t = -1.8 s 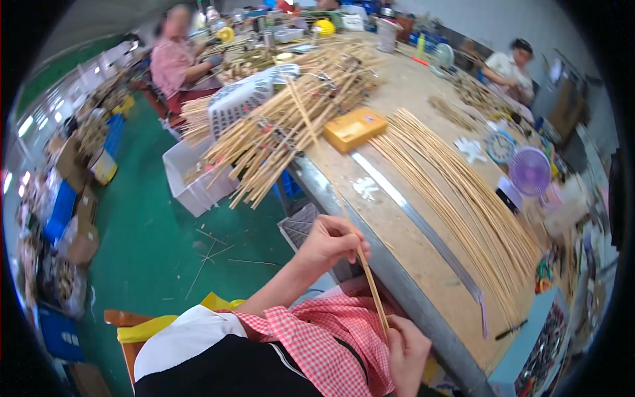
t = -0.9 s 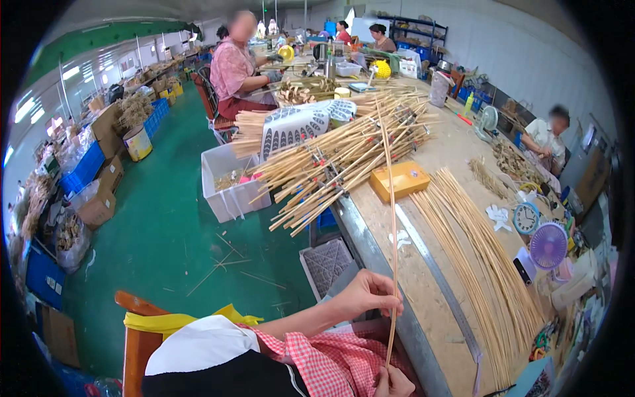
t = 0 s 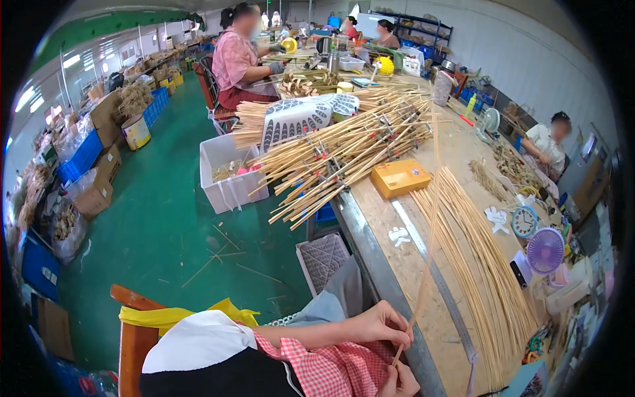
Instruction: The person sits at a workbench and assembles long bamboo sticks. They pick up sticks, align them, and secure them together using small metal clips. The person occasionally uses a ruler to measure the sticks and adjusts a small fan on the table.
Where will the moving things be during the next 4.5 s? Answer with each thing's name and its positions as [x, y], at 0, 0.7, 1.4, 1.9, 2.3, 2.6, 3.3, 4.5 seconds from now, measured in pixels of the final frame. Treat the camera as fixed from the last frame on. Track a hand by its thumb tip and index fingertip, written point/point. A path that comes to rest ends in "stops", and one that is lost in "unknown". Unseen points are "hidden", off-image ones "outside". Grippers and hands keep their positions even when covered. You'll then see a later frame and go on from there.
thin bundle of long bamboo sticks: [430, 258] [440, 254] [517, 310] [512, 287] [506, 283] [503, 290] [482, 282] [481, 271]
left hand: [407, 341]/[407, 342] [409, 340]/[411, 340] [474, 327]/[482, 322] [467, 302]/[473, 297] [457, 301]/[460, 297] [451, 297]/[456, 293] [410, 299]/[414, 301] [401, 298]/[405, 301]
right hand: [396, 367]/[398, 362] [394, 369]/[394, 366] [518, 305]/[520, 299] [494, 292]/[495, 287] [486, 288]/[484, 291] [482, 289]/[473, 297] outside unknown

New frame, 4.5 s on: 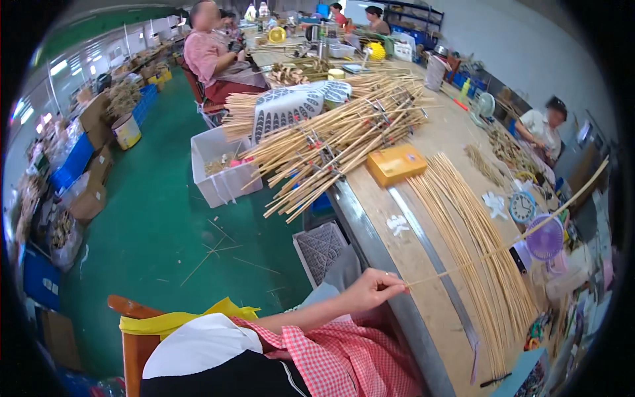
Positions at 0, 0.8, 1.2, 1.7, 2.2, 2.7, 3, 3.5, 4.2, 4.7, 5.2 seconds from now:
thin bundle of long bamboo sticks: [481, 259] [476, 260] [473, 264] [472, 265] [462, 287] [476, 317] [475, 324] [456, 357] [451, 344] [433, 350] [424, 349]
small metal clip: hidden hidden hidden hidden [451, 377] [420, 331] [420, 332] [409, 353] [379, 330] [353, 310] hidden
left hand: [401, 289]/[406, 291] [401, 290]/[405, 292] [401, 291]/[406, 293] [399, 289]/[400, 293] [400, 304]/[402, 307] [408, 324]/[411, 323] [408, 328]/[413, 326] [400, 340]/[403, 341] [412, 341]/[428, 333] [402, 340]/[410, 335] [406, 345]/[415, 341]

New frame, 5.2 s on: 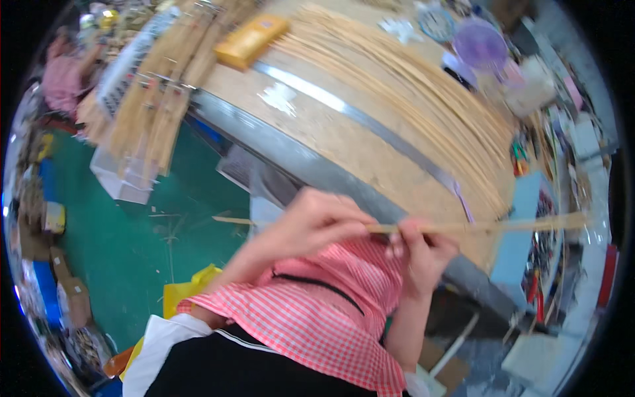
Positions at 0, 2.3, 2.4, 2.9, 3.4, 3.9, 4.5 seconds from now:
thin bundle of long bamboo sticks: [387, 229] [368, 204] [370, 203] [366, 199] [372, 206] stops
small metal clip: hidden [233, 232] [234, 232] [238, 229] [243, 226] stops
small metal clip: hidden hidden hidden [397, 223] [368, 217] stops
left hand: [360, 233]/[370, 222] [356, 211]/[359, 210] [355, 211]/[358, 209] [349, 206]/[352, 202] [351, 212]/[356, 205] [350, 207]/[356, 204] [353, 213]/[360, 206]
right hand: [407, 224]/[404, 227] [539, 247]/[547, 241] [519, 240]/[527, 231] [401, 230]/[401, 220] [368, 226]/[370, 218] stops

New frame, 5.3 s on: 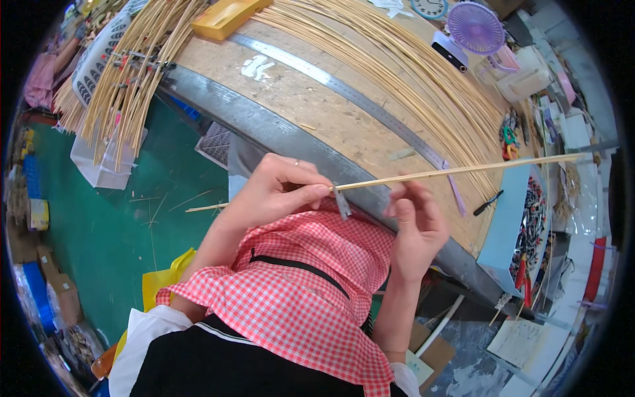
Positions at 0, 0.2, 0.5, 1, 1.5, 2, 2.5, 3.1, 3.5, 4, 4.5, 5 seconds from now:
thin bundle of long bamboo sticks: [357, 185] [356, 200] [351, 195] [369, 205] [352, 225] [326, 204] [335, 208] [347, 211] [350, 213] [349, 213] [344, 218] [282, 210]
small metal clip: hidden hidden hidden [206, 218] [183, 219] [162, 221] [173, 217] [206, 225] [214, 226] [218, 209] [199, 201] [142, 192]
small metal clip: [341, 202] [328, 213] [316, 208] hidden hidden hidden hidden hidden hidden hidden hidden [267, 212]
left hand: [325, 192]/[329, 190] [320, 197]/[321, 202] [312, 197]/[310, 202] [348, 217]/[369, 198] [356, 232]/[373, 212] [327, 212]/[332, 204] [323, 213]/[329, 203] [332, 215]/[338, 208] [333, 217]/[338, 212] [339, 214]/[344, 211] [349, 222]/[350, 217] [353, 230]/[358, 222]
right hand: [393, 200]/[401, 183] [414, 205]/[414, 192] [398, 199]/[395, 187] [350, 204]/[343, 205] [346, 213]/[343, 206] [382, 201]/[377, 193] [415, 206]/[404, 198] [427, 207]/[415, 196] [437, 207]/[426, 197] [407, 215]/[405, 209] [430, 228]/[433, 210] [521, 249]/[523, 248]

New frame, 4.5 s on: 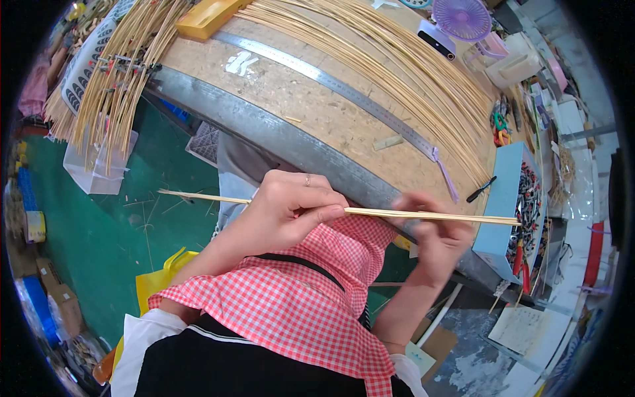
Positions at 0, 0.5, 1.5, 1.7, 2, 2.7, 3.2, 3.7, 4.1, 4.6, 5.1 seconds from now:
thin bundle of long bamboo sticks: [332, 209] [270, 204] [287, 192] [283, 181] [286, 169] [298, 178] [333, 197] [331, 179] [262, 152] [127, 27] hidden
small metal clip: [187, 199] [132, 194] [144, 203] [142, 214] [155, 217] [164, 214] hidden hidden hidden hidden hidden
small metal clip: hidden hidden [524, 237] [506, 197] [365, 178] [336, 182] [303, 215] [373, 196] [402, 162] hidden hidden
small metal clip: hidden hidden hidden hidden hidden hidden [419, 201] [474, 205] [488, 165] [474, 190] [439, 167]
left hand: [338, 213]/[339, 208] [343, 221]/[348, 213] [327, 196]/[331, 187] [313, 178]/[316, 173] [304, 166]/[307, 160] [314, 178]/[318, 172] [268, 140]/[284, 134] [283, 175]/[285, 162] [251, 160]/[256, 149] [116, 13]/[116, 14] [218, 107]/[215, 107]
right hand: [421, 216]/[424, 197] [517, 236]/[520, 234] [531, 238]/[542, 225] [503, 210]/[509, 190] [372, 186]/[362, 173] [345, 186]/[340, 172] [446, 179]/[431, 178] [494, 197]/[486, 187] [498, 196]/[489, 180] [485, 191]/[482, 181] [451, 174]/[444, 166]

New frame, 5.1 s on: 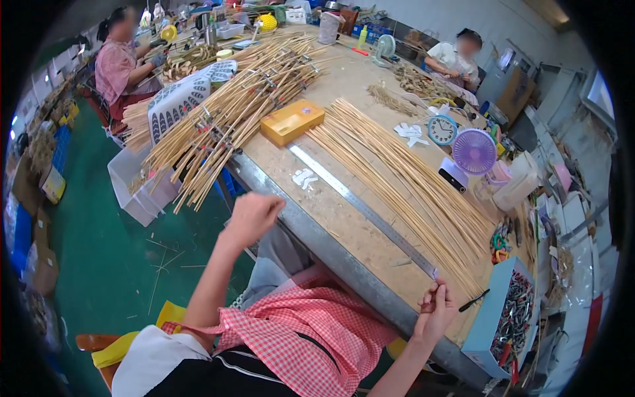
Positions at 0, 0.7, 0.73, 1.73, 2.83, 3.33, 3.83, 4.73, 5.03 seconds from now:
left hand: [284, 207]/[281, 205] [304, 229]/[304, 223] [304, 229]/[304, 223] [323, 206]/[321, 204] [362, 230]/[361, 227] [376, 249]/[375, 246] [355, 332]/[371, 323] [258, 318]/[249, 315] [260, 318]/[265, 315]
right hand: [444, 286]/[440, 280] [419, 279]/[414, 273] [419, 279]/[414, 273] [419, 278]/[413, 274] [280, 312]/[277, 286] [232, 339]/[206, 291] unknown

